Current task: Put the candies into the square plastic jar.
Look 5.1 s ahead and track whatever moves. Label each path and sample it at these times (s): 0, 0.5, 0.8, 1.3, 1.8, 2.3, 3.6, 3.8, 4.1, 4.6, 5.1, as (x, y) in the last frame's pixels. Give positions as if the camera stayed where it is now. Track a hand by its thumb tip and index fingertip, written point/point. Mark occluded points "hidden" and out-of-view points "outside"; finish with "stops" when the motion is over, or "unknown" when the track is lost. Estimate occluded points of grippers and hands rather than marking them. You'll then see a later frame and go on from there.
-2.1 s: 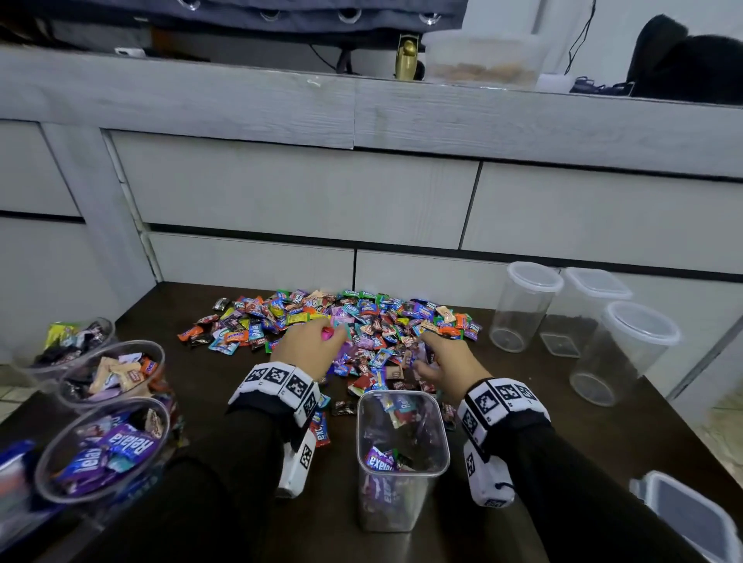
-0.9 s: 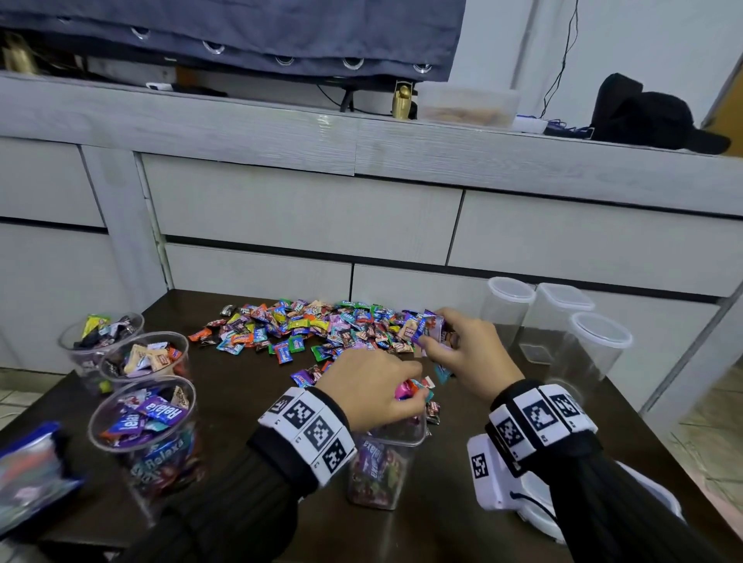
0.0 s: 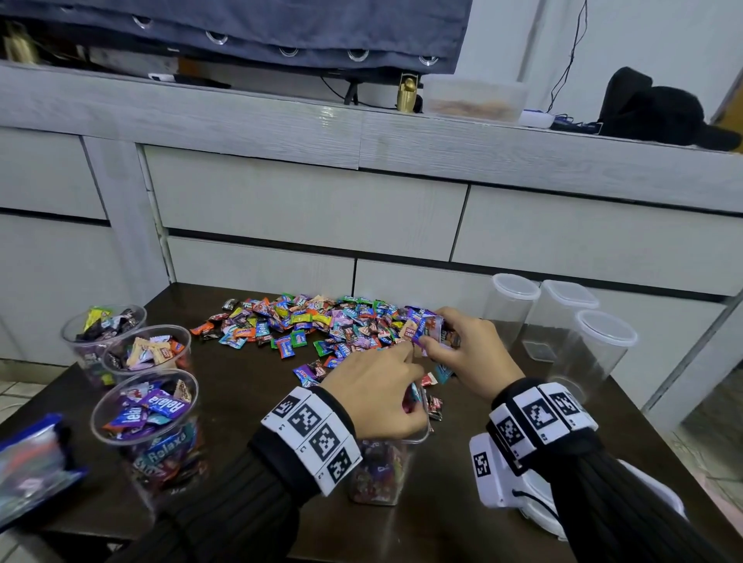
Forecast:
handful of mixed wrapped candies: (425, 330) (427, 327) (413, 336) (387, 394) (374, 398) hidden hidden hidden hidden hidden hidden
handful of candies with blue wrappers: hidden hidden hidden hidden hidden hidden hidden hidden hidden (370, 367) (395, 360)
left hand: (424, 400)/(412, 384) (417, 367)/(415, 363) (406, 405)/(386, 327) (402, 444)/(390, 341) (400, 446)/(387, 351) (353, 376)/(369, 334) (365, 394)/(358, 335) (367, 388)/(366, 344) (367, 381)/(362, 346) (365, 377)/(354, 347) (356, 359)/(341, 352)
right hand: (420, 337)/(424, 323) (421, 332)/(428, 322) (406, 343)/(411, 329) (379, 405)/(366, 388) (360, 408)/(359, 393) (384, 357)/(379, 354) (364, 385)/(382, 336) (365, 378)/(373, 345) (374, 380)/(378, 345) (368, 379)/(378, 361) (389, 364)/(397, 359)

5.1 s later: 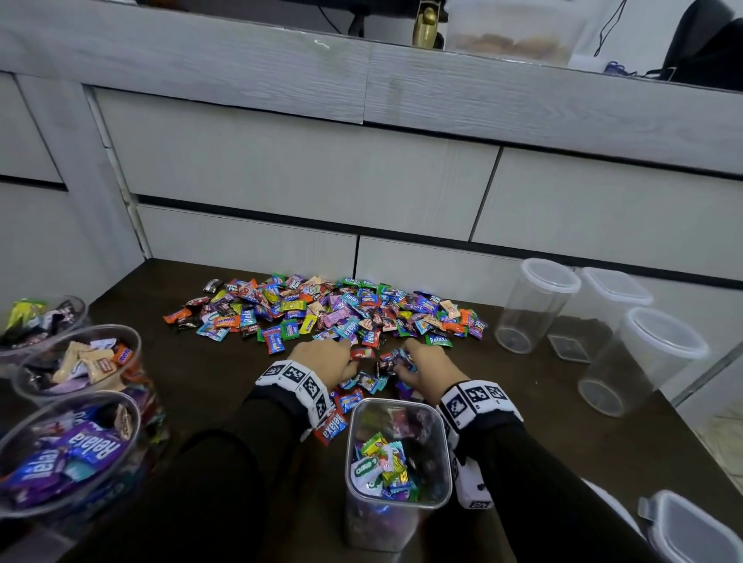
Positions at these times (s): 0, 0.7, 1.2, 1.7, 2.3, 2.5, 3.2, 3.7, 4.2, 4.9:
handful of candies with red wrapper: (347, 360) (352, 319) (421, 339) (437, 387) (445, 416) (440, 406) (420, 424) hidden hidden hidden
handful of candies with blue wrappers: (402, 360) (456, 353) (459, 347) (469, 344) (466, 347) (468, 342) (463, 339) (462, 330) (408, 371) (388, 421)
left hand: (356, 358)/(338, 347) (362, 309)/(344, 323) (430, 344)/(412, 368) (443, 398)/(433, 406) (447, 429)/(426, 418) (434, 413)/(412, 430) (423, 439)/(411, 430) (439, 490)/(428, 391) (427, 502)/(357, 339) (425, 484)/(390, 359)
right hand: (395, 364)/(405, 357) (439, 355)/(448, 338) (443, 354)/(455, 338) (438, 350)/(454, 342) (441, 346)/(458, 336) (445, 343)/(461, 335) (444, 342)/(459, 329) (444, 329)/(467, 334) (398, 366)/(411, 364) (373, 440)/(369, 404)

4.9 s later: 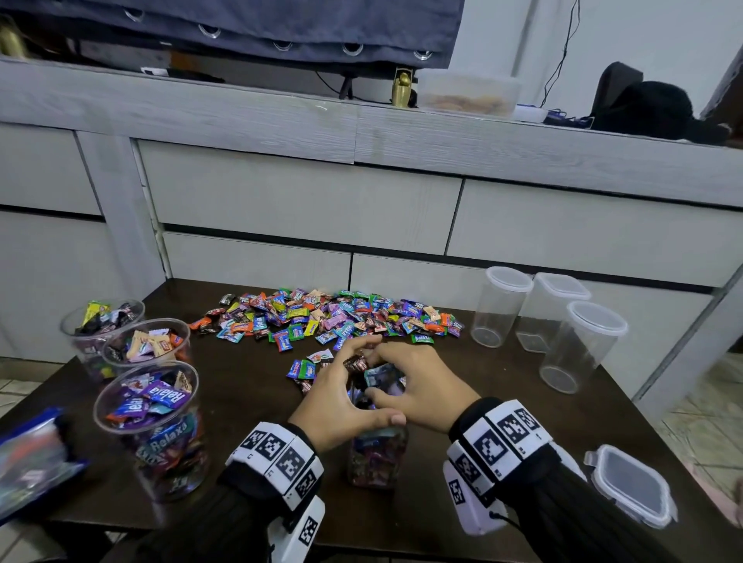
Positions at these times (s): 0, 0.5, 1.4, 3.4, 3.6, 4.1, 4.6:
square clear plastic jar: (378, 441) (379, 441) (378, 421) (367, 415) (368, 415) (381, 406) (380, 411)
handful of candies with blue wrappers: (378, 376) (375, 396) hidden hidden hidden hidden hidden
handful of blue and red candies: hidden hidden (401, 364) hidden (402, 360) (395, 323) (375, 355)
left hand: (405, 413)/(379, 335) (404, 427)/(382, 339) (394, 439)/(380, 363) (383, 432)/(366, 360) (384, 431)/(368, 363) (400, 421)/(384, 352) (400, 418)/(379, 348)
right hand: (369, 389)/(365, 365) (369, 391)/(364, 388) (400, 406)/(433, 367) (373, 386)/(380, 375) (388, 363)/(397, 350) (382, 323)/(385, 312) (359, 355)/(362, 337)

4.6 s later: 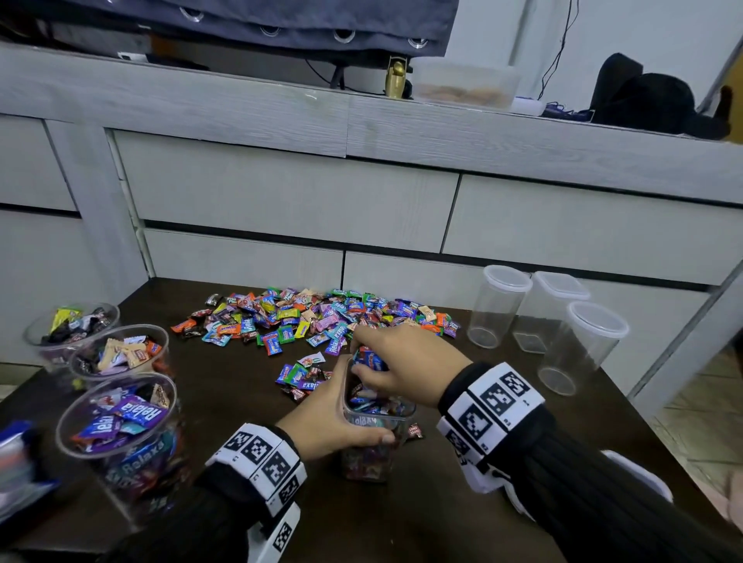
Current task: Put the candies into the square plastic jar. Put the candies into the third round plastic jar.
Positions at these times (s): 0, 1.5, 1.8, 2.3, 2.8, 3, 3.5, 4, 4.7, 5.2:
square clear plastic jar: (374, 423) (375, 423) (376, 423) (376, 422) (377, 425) (371, 423) (459, 386) (618, 417) (617, 404) (617, 404)
round clip-on plastic lid: (599, 318) (599, 318) (599, 318) (599, 318) (599, 318) (599, 318) (599, 318) (599, 318) (599, 318) (579, 315)
handful of blue and red candies: (369, 362) (371, 378) (376, 387) (376, 387) hidden hidden hidden hidden hidden hidden
left hand: (395, 431)/(373, 354) (394, 434)/(375, 362) (390, 434)/(373, 361) (397, 437)/(377, 362) (395, 436)/(377, 363) (385, 472)/(375, 383) (354, 481)/(345, 411) (356, 480)/(347, 410) stops
right hand: (351, 363)/(355, 343) (386, 364)/(381, 357) (379, 356)/(369, 341) (379, 372)/(369, 356) (377, 383)/(373, 371) (341, 430)/(367, 352) (420, 371)/(451, 314) (561, 381)/(607, 347) (570, 301)/(609, 283) (571, 330)/(584, 310)

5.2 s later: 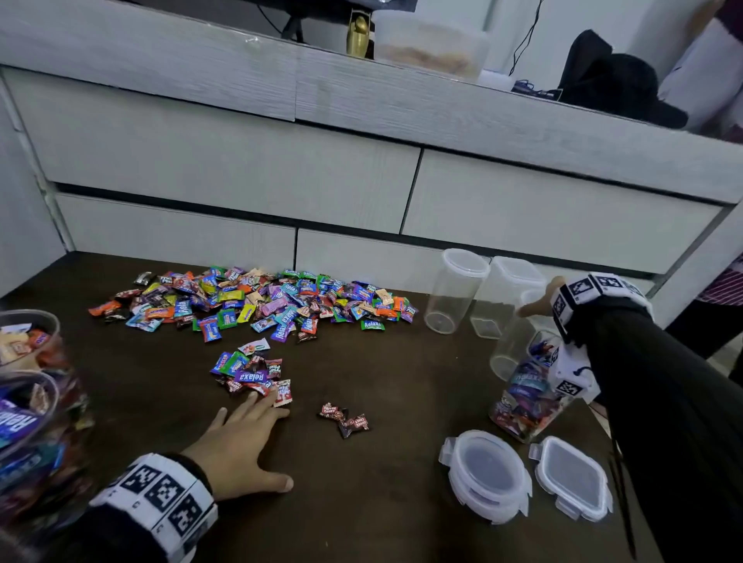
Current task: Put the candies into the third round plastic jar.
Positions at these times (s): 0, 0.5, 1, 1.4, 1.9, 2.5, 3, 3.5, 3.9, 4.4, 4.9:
round clear plastic jar: (519, 340) (503, 292) (322, 405) (294, 449) (300, 446) (308, 445) (306, 440) (315, 443) (317, 436) (322, 438) (325, 432)
round clip-on plastic lid: (533, 303) (525, 251) (332, 355) (294, 405) (307, 400) (315, 398) (312, 395) (324, 398) (326, 390) (333, 391) (332, 387)
left hand: (298, 481)/(292, 403) (298, 483)/(293, 407) (327, 459)/(315, 353) (318, 466)/(319, 368) (323, 461)/(323, 372) (314, 463)/(309, 365) (329, 458)/(312, 368) (338, 461)/(327, 363) (339, 457)/(325, 361) (352, 453)/(330, 363) (353, 452)/(330, 363)
right hand: (524, 318)/(539, 298) (499, 266)/(533, 239) (330, 393)/(339, 322) (299, 444)/(300, 368) (343, 344)/(350, 373) (295, 352)/(337, 350) (335, 333)/(340, 368) (335, 317)/(354, 358) (341, 318)/(361, 361) (340, 324)/(355, 364) (342, 328)/(362, 349)

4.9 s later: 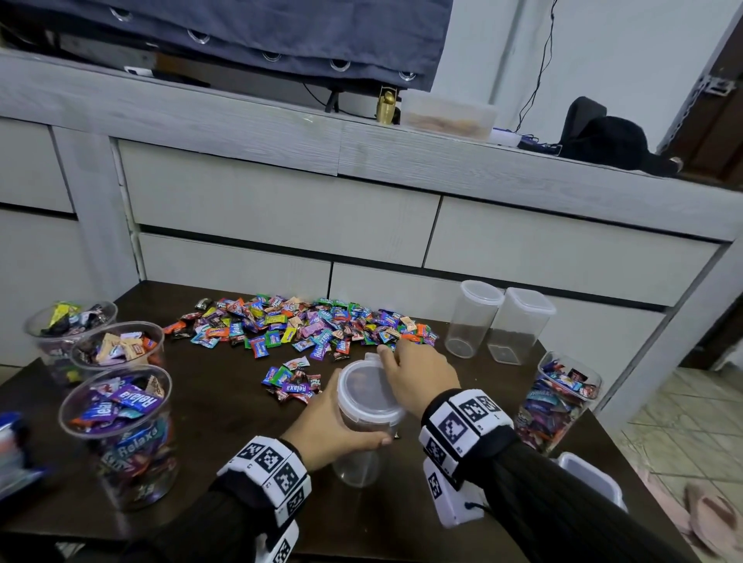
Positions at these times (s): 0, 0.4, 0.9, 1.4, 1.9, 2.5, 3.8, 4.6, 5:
round clear plastic jar: (363, 432) (357, 441) (364, 433) (362, 449) stops
round clip-on plastic lid: (371, 390) (354, 391) (462, 395) (488, 469) (525, 462) (525, 462) hidden hidden hidden
small cluster of wrapped candies: (290, 380) (290, 380) (290, 380) (290, 380) (302, 379) (328, 368) hidden hidden hidden
left hand: (391, 442)/(369, 372) (369, 435)/(362, 403) (381, 455)/(368, 387) (371, 478)/(366, 396) (318, 388)/(306, 368) (342, 376)/(316, 339) (327, 346)/(310, 330) (324, 344)/(315, 333) (321, 328)/(313, 321)
right hand: (380, 341)/(395, 361) (327, 410)/(342, 357) (438, 395)/(453, 364) (470, 456)/(487, 420) (381, 434)/(391, 413) (366, 375)/(387, 344) (372, 346)/(370, 327) (358, 352)/(364, 340) (378, 338)/(382, 321)

